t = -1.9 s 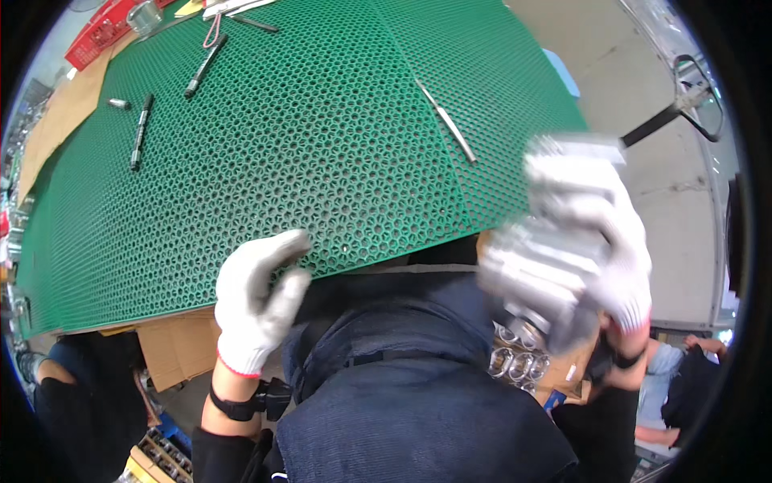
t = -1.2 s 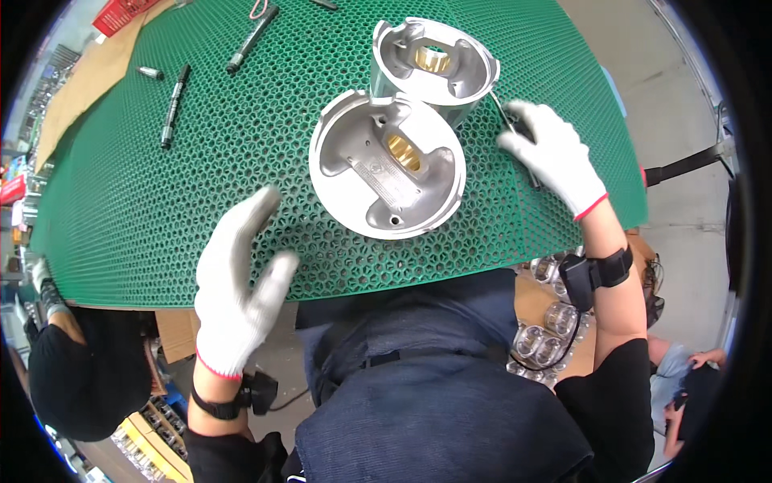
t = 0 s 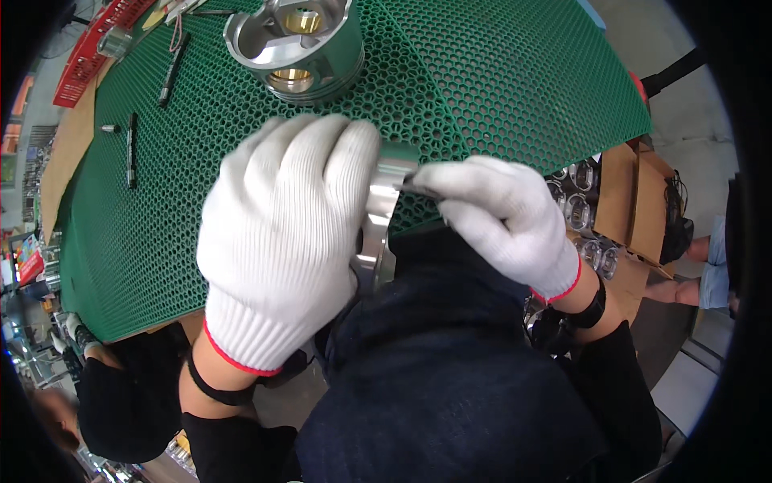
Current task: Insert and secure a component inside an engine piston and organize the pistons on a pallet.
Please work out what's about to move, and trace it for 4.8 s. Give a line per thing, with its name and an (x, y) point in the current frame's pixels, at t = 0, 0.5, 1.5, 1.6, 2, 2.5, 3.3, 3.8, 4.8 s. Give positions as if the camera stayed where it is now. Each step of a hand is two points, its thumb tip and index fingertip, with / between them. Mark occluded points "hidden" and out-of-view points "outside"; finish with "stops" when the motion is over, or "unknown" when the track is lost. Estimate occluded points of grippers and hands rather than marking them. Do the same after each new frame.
aluminium engine piston: (368, 215) (359, 184) (281, 198) (298, 182) (379, 221) (378, 196) (237, 209) (87, 224) (75, 240)
aluminium engine piston: (297, 46) (297, 46) (297, 46) (297, 46) (297, 46) (297, 46) (297, 46) (297, 46) (269, 231)
slim metal deburring tool: (432, 193) (411, 243) (514, 253) (508, 243) (442, 195) (423, 237) (490, 107) (483, 121) (497, 112)
left hand: (367, 202)/(365, 126) (347, 116)/(369, 75) (233, 235)/(200, 192) (268, 181)/(241, 134) (356, 213)/(377, 143) (360, 143)/(370, 98) (267, 316)/(249, 266) (108, 229)/(92, 213) (282, 271)/(271, 253)
right hand: (437, 206)/(416, 178) (457, 224)/(422, 220) (515, 262)/(482, 245) (509, 250)/(475, 240) (440, 204)/(436, 214) (422, 246)/(448, 233) (490, 111)/(494, 108) (485, 129)/(491, 122) (499, 117)/(499, 111)

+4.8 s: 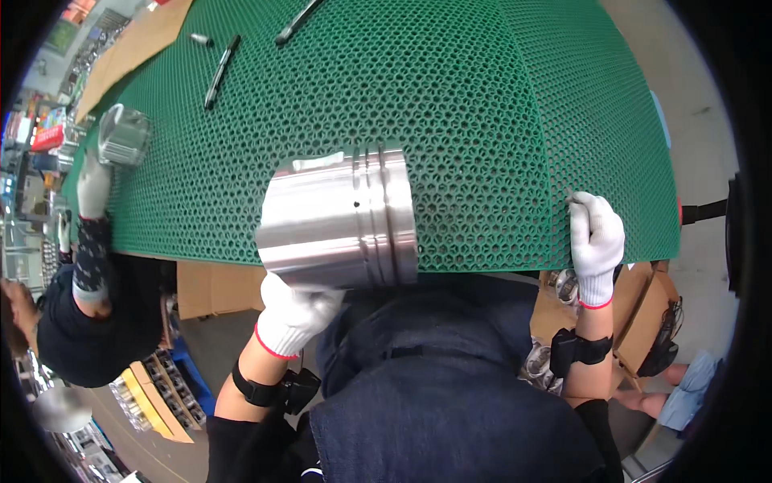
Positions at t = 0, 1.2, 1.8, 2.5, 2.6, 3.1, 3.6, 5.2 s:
aluminium engine piston: (339, 217) (352, 175) (498, 243) (469, 211) (458, 194) (338, 154) (494, 244) (375, 160)
slim metal deburring tool: (574, 198) (573, 204) (508, 237) (497, 282) (526, 285) (539, 277) (551, 268) (557, 140)
left hand: (334, 260)/(329, 239) (333, 170)/(307, 120) (476, 223)/(508, 173) (476, 147)/(498, 115) (451, 150)/(465, 86) (305, 190)/(268, 125) (473, 224)/(508, 168) (346, 315)/(354, 240)
right hand: (572, 202)/(574, 196) (575, 208)/(575, 203) (510, 244)/(499, 255) (522, 286)/(549, 280) (529, 292)/(550, 286) (486, 295)/(476, 301) (552, 274)/(533, 282) (674, 423)/(696, 381)

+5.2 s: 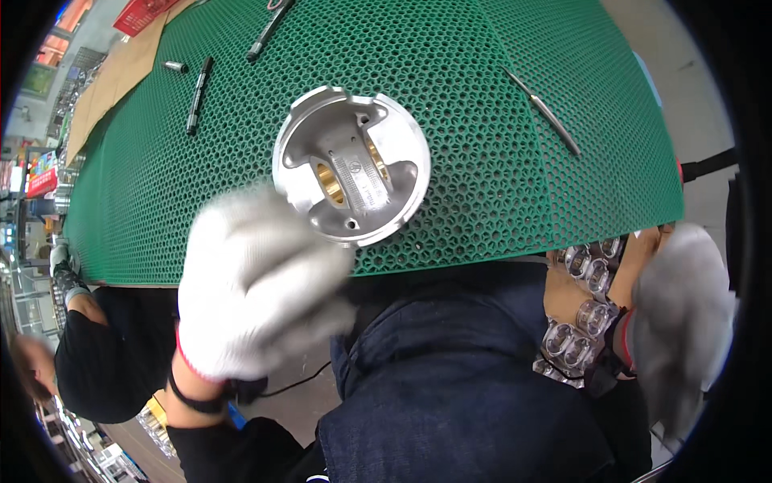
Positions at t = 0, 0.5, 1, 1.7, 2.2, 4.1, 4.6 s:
aluminium engine piston: (351, 167) (133, 181) (115, 217) stops
aluminium engine piston: hidden hidden hidden hidden hidden (393, 146) (370, 153)
aluminium engine piston: hidden hidden hidden hidden hidden (406, 27) (399, 54)
slim metal deburring tool: (545, 112) (545, 112) (545, 112) (545, 112) (545, 112) hidden (514, 98)
left hand: (348, 323)/(342, 250) (127, 180)/(115, 166) (282, 199)/(299, 151) (334, 205)/(333, 164) (334, 204)/(333, 163) (254, 317)/(238, 290) (342, 198)/(353, 170)

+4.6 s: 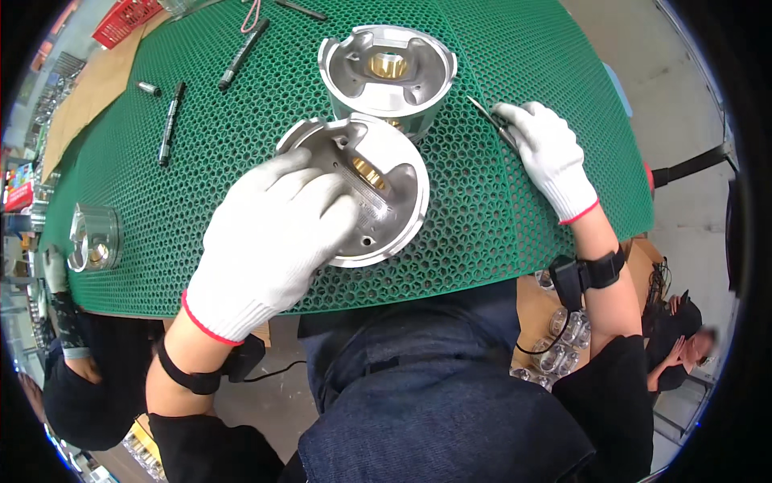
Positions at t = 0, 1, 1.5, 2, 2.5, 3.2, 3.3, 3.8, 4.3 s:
aluminium engine piston: (356, 190) hidden hidden hidden hidden hidden hidden hidden (300, 206)
slim metal deburring tool: (501, 129) (564, 183) (561, 189) (558, 184) (559, 184) (562, 189) (562, 190) (557, 173) (578, 189)
left hand: (326, 234)/(339, 207) (301, 279)/(292, 238) (367, 260)/(365, 217) (376, 254)/(373, 211) (378, 255)/(376, 210) unknown
right hand: (509, 131)/(501, 111) (547, 172)/(526, 147) (551, 173)/(524, 150) (547, 172)/(519, 149) (545, 171)/(521, 152) (545, 172)/(525, 153) (545, 172)/(526, 153) (542, 177)/(516, 142) (576, 189)/(556, 155)

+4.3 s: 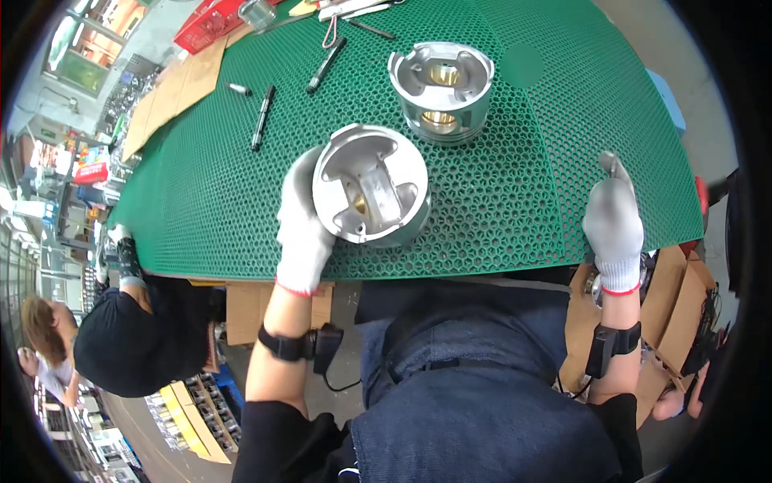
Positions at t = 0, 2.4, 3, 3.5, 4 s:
aluminium engine piston: (372, 187) (434, 159) (394, 178) (392, 188) (430, 178)
slim metal deburring tool: (613, 181) hidden (553, 162) (582, 176) (604, 189)
left hand: (351, 186)/(311, 147) (439, 228)/(364, 148) (379, 254)/(352, 185) (374, 318)/(377, 246) (389, 186)/(386, 138)
right hand: (613, 184)/(596, 155) (640, 473)/(617, 467) (558, 173)/(543, 148) (570, 173)/(541, 151) (607, 182)/(596, 157)

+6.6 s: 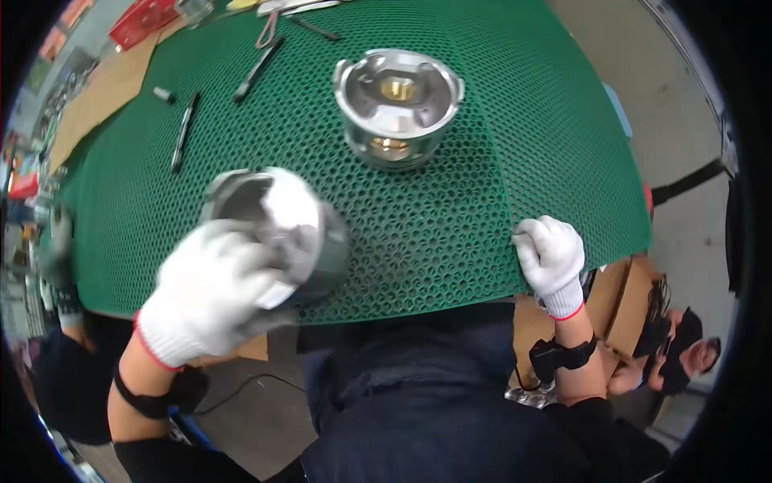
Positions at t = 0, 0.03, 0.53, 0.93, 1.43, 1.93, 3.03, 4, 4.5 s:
aluminium engine piston: (277, 235) (258, 228) (110, 164) (110, 164) (110, 164) hidden hidden hidden hidden
aluminium engine piston: (397, 106) (397, 106) (397, 106) (277, 208) (304, 290) (274, 200) (442, 256) (408, 216) (329, 197)
slim metal deburring tool: (520, 234) (523, 236) (517, 235) (518, 232) (525, 223) (522, 223) (479, 272) hidden hidden
left hand: (273, 309)/(277, 275) (255, 294)/(246, 255) (303, 141)/(351, 81) (291, 250)/(276, 226) (247, 309)/(257, 261) (276, 253)/(248, 225) (465, 228)/(484, 186) (436, 173)/(455, 145) (322, 246)/(278, 178)
right hand: (515, 235)/(524, 234) (515, 238)/(524, 237) (510, 241)/(522, 234) (519, 238)/(524, 231) (526, 224)/(528, 219) (524, 224)/(525, 218) (487, 282)/(487, 283) (490, 310)/(506, 300) (481, 339)/(473, 334)

